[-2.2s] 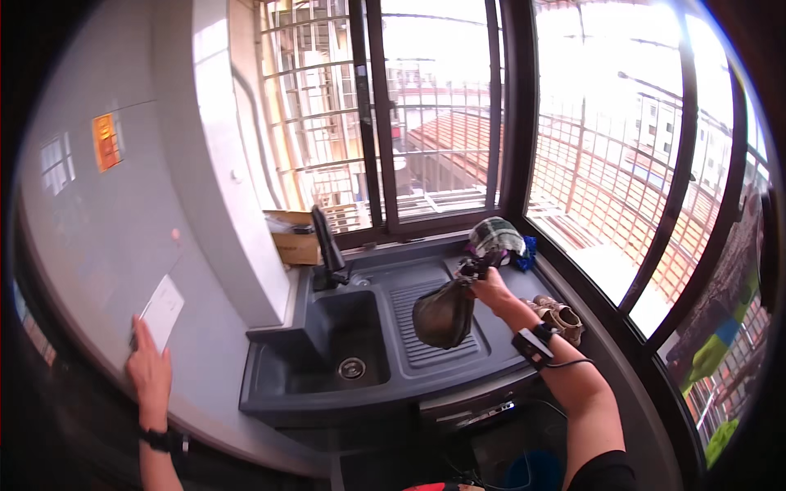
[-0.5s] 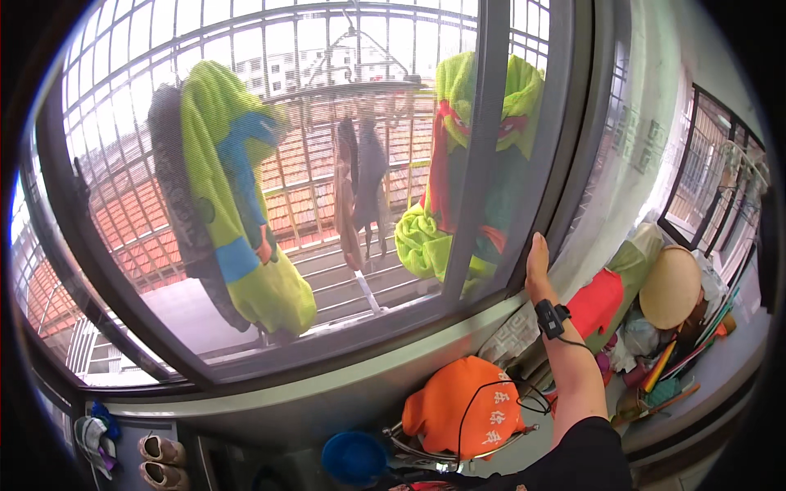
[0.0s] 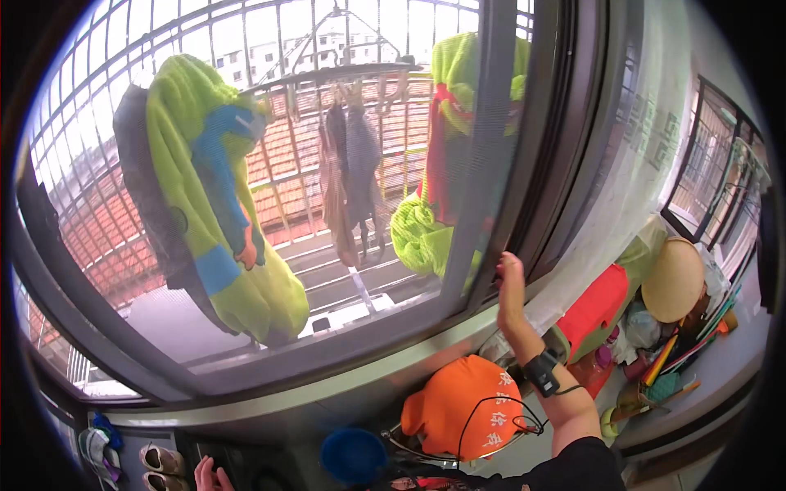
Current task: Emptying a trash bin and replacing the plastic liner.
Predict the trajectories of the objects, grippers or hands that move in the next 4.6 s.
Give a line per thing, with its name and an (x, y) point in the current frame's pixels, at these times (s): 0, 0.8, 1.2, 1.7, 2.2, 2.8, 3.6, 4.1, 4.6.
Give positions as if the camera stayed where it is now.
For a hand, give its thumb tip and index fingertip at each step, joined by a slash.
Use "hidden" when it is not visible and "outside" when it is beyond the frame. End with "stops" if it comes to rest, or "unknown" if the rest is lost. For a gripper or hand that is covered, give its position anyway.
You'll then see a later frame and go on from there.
dark-framed sliding glass window: (319, 196) (227, 180) (130, 208) (55, 237) hidden hidden hidden hidden hidden
sliding mesh window screen: (264, 196) (264, 196) (264, 196) (36, 255) hidden (36, 284) (36, 284) (36, 284) hidden
patterned blouse and maroon garment on hangers: (150, 203) (150, 203) (150, 203) (150, 203) (150, 203) (198, 210) (208, 156) (257, 191) (650, 259)
left hand: (220, 470)/(212, 460) (187, 456)/(165, 438) (230, 393)/(210, 365) (225, 355)/(209, 328) (171, 372)/(152, 347) (157, 465)/(145, 452) (152, 474)/(144, 466) (251, 405)/(206, 360) (474, 422)/(487, 407)
right hand: (509, 257)/(500, 255) (474, 231)/(461, 229) (385, 266)/(380, 262) (267, 303)/(266, 296) (192, 285)/(204, 289) (140, 114)/(144, 109) (168, 39)/(183, 30) unknown

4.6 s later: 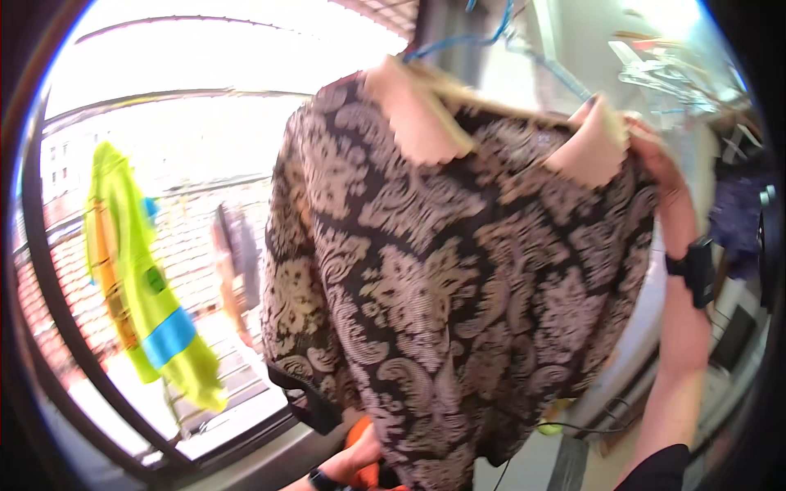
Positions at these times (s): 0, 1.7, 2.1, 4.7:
left hand: (401, 443)/(406, 431) outside outside (227, 485)/(223, 467)

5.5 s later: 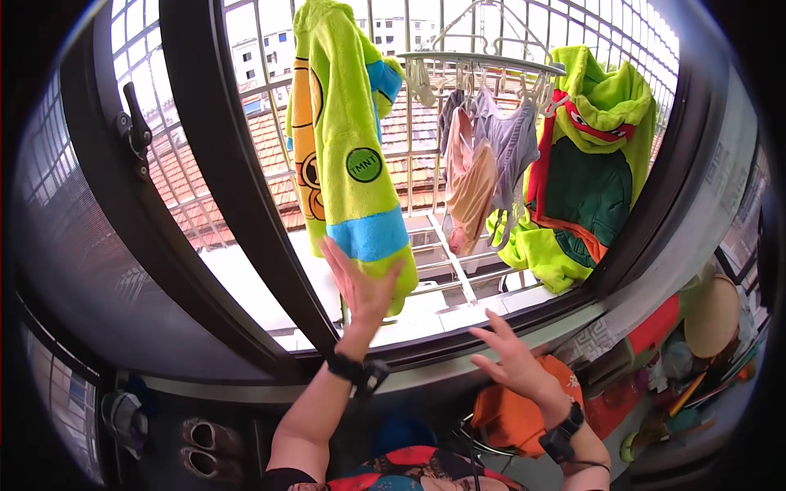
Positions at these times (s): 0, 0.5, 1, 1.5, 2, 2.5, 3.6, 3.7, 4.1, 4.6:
green turtle onesie with blue trim: (350, 166) (328, 185) (304, 205) (344, 185) (358, 173) stops
left hand: (397, 266)/(333, 239) (310, 271)/(314, 257) (292, 286)/(290, 268) (349, 318)/(320, 290) (380, 330)/(366, 301) (375, 374)/(372, 367) (381, 354)/(374, 366) (383, 352)/(376, 365) (390, 349)/(382, 361) (357, 394)/(351, 385)
right hand: (478, 360)/(479, 329) (480, 337)/(472, 317) (378, 293)/(372, 277) (429, 288)/(429, 289) (456, 312)/(453, 299) (541, 278)/(543, 271) (566, 244)/(577, 234) (568, 245)/(577, 237) (499, 278)/(497, 277) (464, 346)/(454, 335)

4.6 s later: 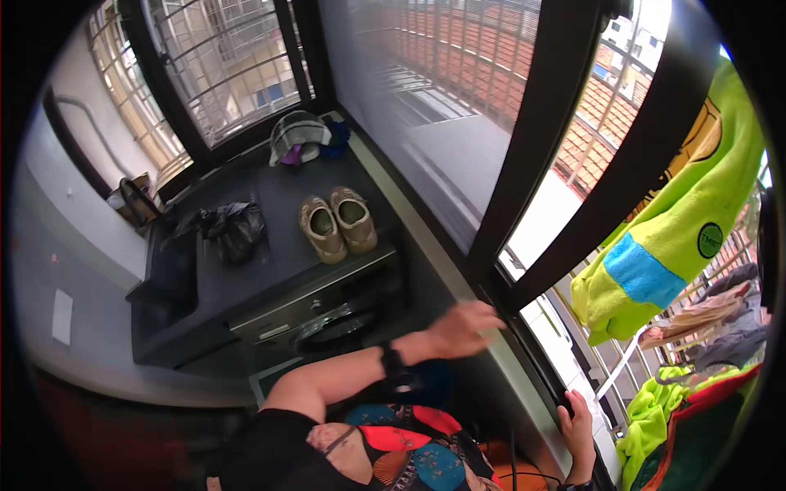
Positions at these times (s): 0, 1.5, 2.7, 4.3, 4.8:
dark-framed sliding glass window: (479, 123) (582, 100) (665, 199) (628, 279) (628, 279)
sliding mesh window screen: (436, 110) (431, 14) (643, 158) (620, 243) (620, 243)
left hand: (490, 334)/(497, 325) (494, 285)/(495, 233) (574, 472)/(607, 451) (223, 216)/(198, 187) (223, 198)/(214, 180)
right hand: (562, 409)/(569, 394) (596, 363)/(611, 345) (629, 461)/(659, 476) outside outside

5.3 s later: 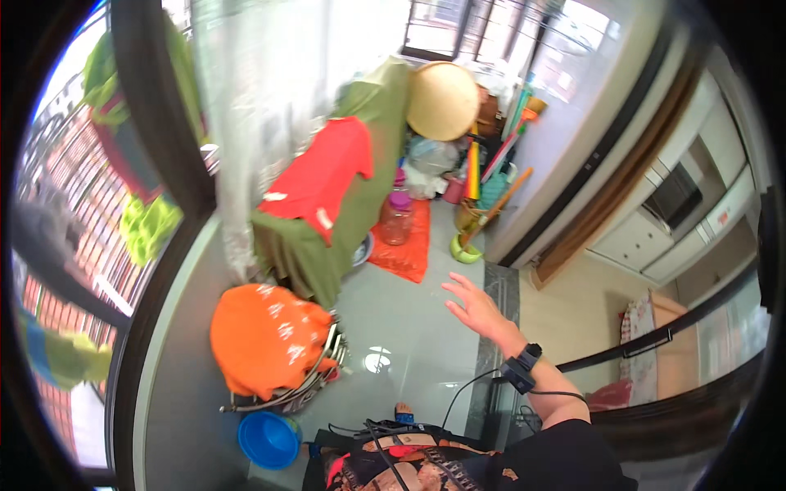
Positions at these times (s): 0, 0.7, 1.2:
right hand: (452, 305)/(448, 286) (627, 394)/(636, 384) unknown

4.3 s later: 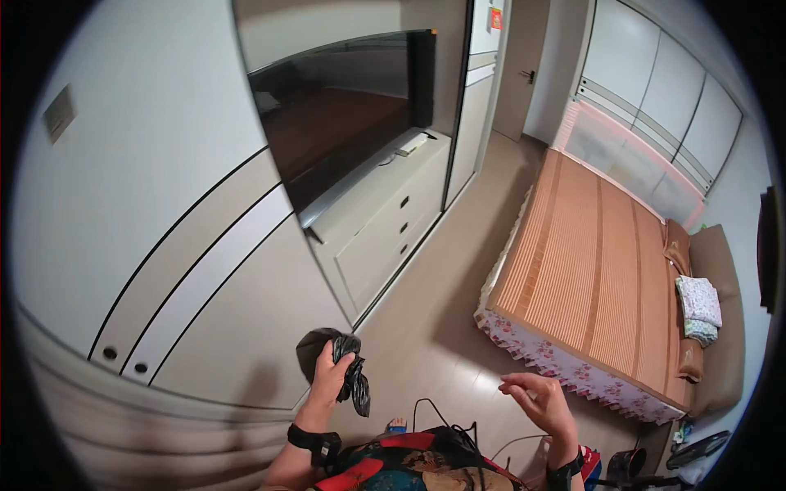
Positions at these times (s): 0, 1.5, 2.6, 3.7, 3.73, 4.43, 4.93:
black plastic trash bag: (330, 361) (527, 143) (509, 94) (495, 73) (494, 73) (479, 62) (461, 62)
left hand: (352, 355)/(350, 344) (527, 145)/(528, 144) (520, 93)/(522, 95) (495, 70)/(491, 74) (494, 70)/(490, 74) (483, 63)/(480, 65) (471, 49)/(469, 50)
right hand: (514, 389)/(510, 380) (531, 144)/(522, 145) (518, 95)/(520, 98) (533, 71)/(533, 71) (533, 71)/(533, 72) (484, 63)/(477, 59) (460, 57)/(457, 58)

